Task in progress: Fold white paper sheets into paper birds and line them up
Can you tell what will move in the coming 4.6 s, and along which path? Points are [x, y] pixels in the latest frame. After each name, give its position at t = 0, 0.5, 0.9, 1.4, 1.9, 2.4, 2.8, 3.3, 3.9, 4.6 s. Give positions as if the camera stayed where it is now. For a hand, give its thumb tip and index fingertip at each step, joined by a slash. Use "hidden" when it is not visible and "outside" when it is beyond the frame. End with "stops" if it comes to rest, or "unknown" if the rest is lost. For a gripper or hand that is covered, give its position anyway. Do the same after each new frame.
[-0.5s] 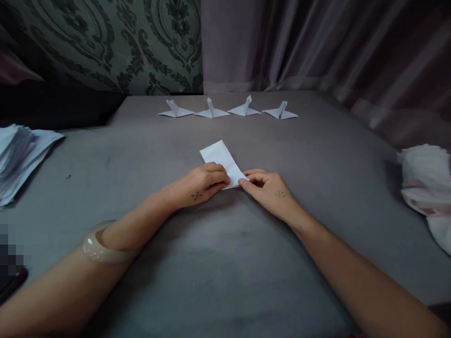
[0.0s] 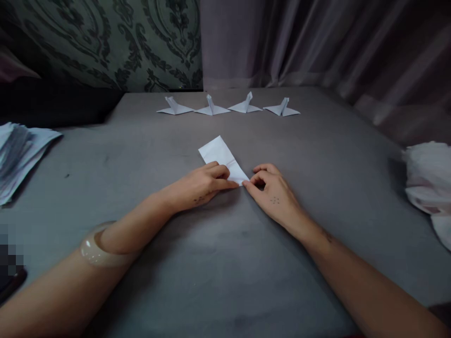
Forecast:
partly folded white paper bird: [221, 161] [222, 159] [221, 160] [208, 129] [215, 167] [217, 167] [217, 167] stops
left hand: [226, 186]/[241, 187] [223, 186]/[248, 185] [220, 179]/[243, 168] [203, 153]/[216, 149] [218, 190]/[220, 192] [221, 191]/[214, 198] [228, 190]/[219, 197] [228, 181]/[219, 189] stops
right hand: [247, 182]/[251, 188] [261, 174]/[258, 177] [250, 177]/[249, 170] [258, 175]/[251, 159] [250, 184]/[242, 176] [247, 185]/[243, 183] [249, 185]/[244, 185] [249, 181]/[247, 183] [261, 181]/[254, 180] [254, 180]/[251, 182]

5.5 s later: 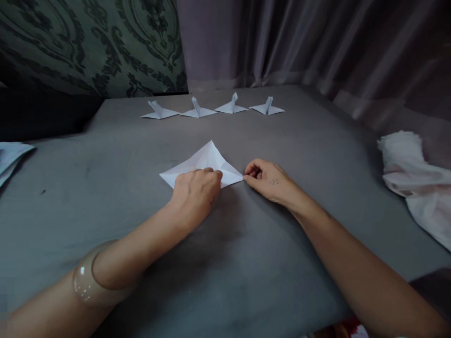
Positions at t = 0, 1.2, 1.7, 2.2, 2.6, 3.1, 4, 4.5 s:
partly folded white paper bird: [204, 166] [210, 167] [209, 167] [216, 166] [218, 163] stops
left hand: [219, 183]/[213, 190] [206, 195]/[207, 190] [192, 184]/[197, 186] [212, 176]/[224, 178] [219, 180]/[220, 181] [230, 184]/[222, 186] [231, 187]/[222, 189] [226, 188]/[233, 187]
right hand: [247, 178]/[245, 177] [241, 191]/[220, 189] [240, 191]/[221, 187] [236, 193]/[220, 190] [238, 188]/[227, 188] [240, 185]/[232, 185] [239, 175]/[237, 181] [243, 177]/[243, 181]

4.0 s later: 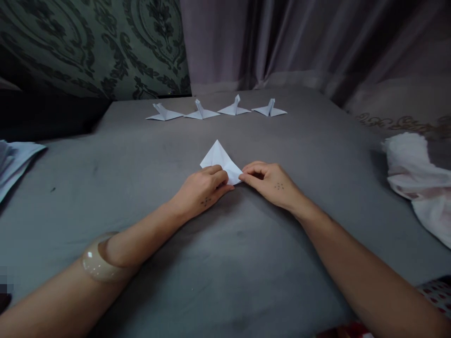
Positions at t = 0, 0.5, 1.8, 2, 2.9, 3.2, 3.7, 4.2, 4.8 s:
partly folded white paper bird: [220, 162] [220, 163] [221, 143] [221, 155] stops
left hand: [233, 187]/[224, 188] [228, 187]/[235, 187] [209, 165]/[187, 120] [214, 177]/[218, 156] [227, 172]/[223, 176] [226, 171]/[222, 178] [227, 171]/[222, 178] [226, 177]/[224, 179] [228, 178]/[223, 184]
right hand: [241, 175]/[239, 181] [245, 177]/[244, 181] [251, 169]/[239, 168] [249, 178]/[238, 181] [247, 178]/[248, 181] [253, 177]/[248, 175] [248, 189]/[232, 189] [260, 185]/[252, 183] [251, 183]/[248, 186]

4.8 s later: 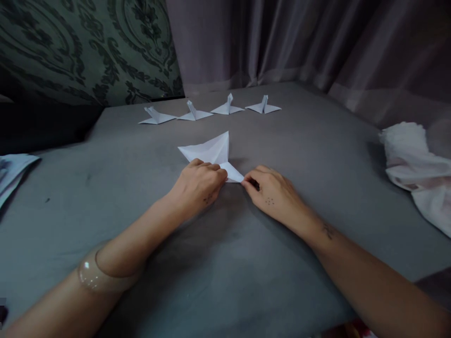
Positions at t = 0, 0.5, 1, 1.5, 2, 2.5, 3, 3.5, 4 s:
left hand: [222, 179]/[218, 185] [220, 178]/[220, 182] [220, 177]/[222, 183] [222, 177]/[222, 183] [208, 178]/[209, 174] [202, 172]/[204, 167] [210, 172]/[216, 172] [223, 172]/[222, 159] [207, 175]/[209, 170]
right hand: [246, 182]/[244, 185] [246, 179]/[246, 184] [254, 181]/[254, 178] [244, 185]/[232, 189] [245, 191]/[228, 189] [244, 189]/[225, 184] [242, 189]/[224, 181] stops

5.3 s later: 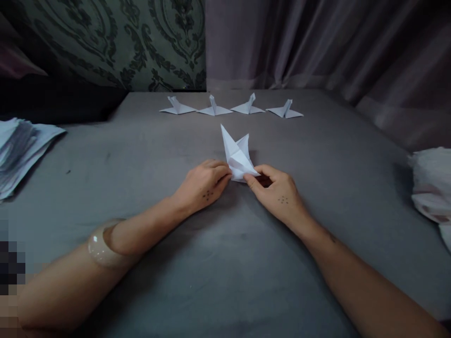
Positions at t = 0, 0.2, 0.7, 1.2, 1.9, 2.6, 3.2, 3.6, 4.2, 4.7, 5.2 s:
partly folded white paper bird: [238, 158] [239, 157] [241, 160] [242, 160] [244, 159] [240, 158] [241, 159] [237, 157] [229, 162] [241, 152] [256, 144]
left hand: [229, 176]/[234, 176] [228, 176]/[234, 176] [229, 184]/[238, 182] [239, 194]/[244, 187] [249, 198]/[258, 185] [228, 184]/[219, 189] [218, 161]/[205, 174] [209, 156]/[214, 130] [226, 171]/[218, 170] [166, 88]/[183, 108] [234, 161]/[217, 130]
right hand: [247, 177]/[245, 176] [246, 176]/[245, 176] [251, 176]/[254, 182] [260, 178]/[260, 185] [271, 171]/[269, 176] [256, 190]/[237, 183] [270, 168]/[269, 158] [257, 180]/[252, 158] [244, 188]/[240, 158] [276, 173]/[275, 155] [286, 161]/[280, 151]

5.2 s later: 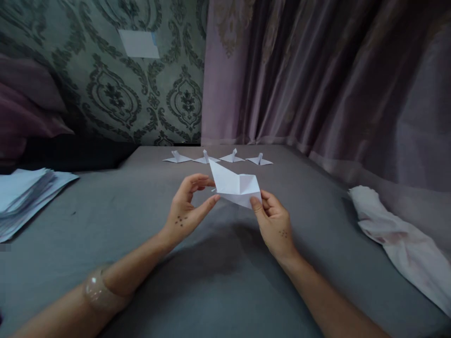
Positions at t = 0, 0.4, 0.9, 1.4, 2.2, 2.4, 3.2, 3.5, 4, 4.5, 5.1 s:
partly folded white paper bird: [235, 186] [232, 191] [234, 193] [233, 199] [232, 206] [232, 211] [229, 218] [228, 218] [231, 222] stops
left hand: [219, 198]/[208, 178] [215, 197]/[217, 194] [215, 200]/[220, 195] [219, 206]/[223, 199] [220, 212]/[228, 210] [223, 218]/[228, 214] [228, 211]/[223, 212] [230, 214]/[223, 212] [229, 211]/[224, 206] [231, 216]/[228, 215] [227, 208]/[229, 210]
right hand: [254, 198]/[251, 191] [247, 203]/[248, 199] [250, 204]/[247, 198] [244, 207]/[242, 199] [242, 210]/[235, 205] [244, 213]/[234, 210] [240, 212]/[238, 210] [232, 217]/[231, 214] [234, 213]/[236, 210] [231, 216]/[234, 209] [236, 213]/[234, 210]

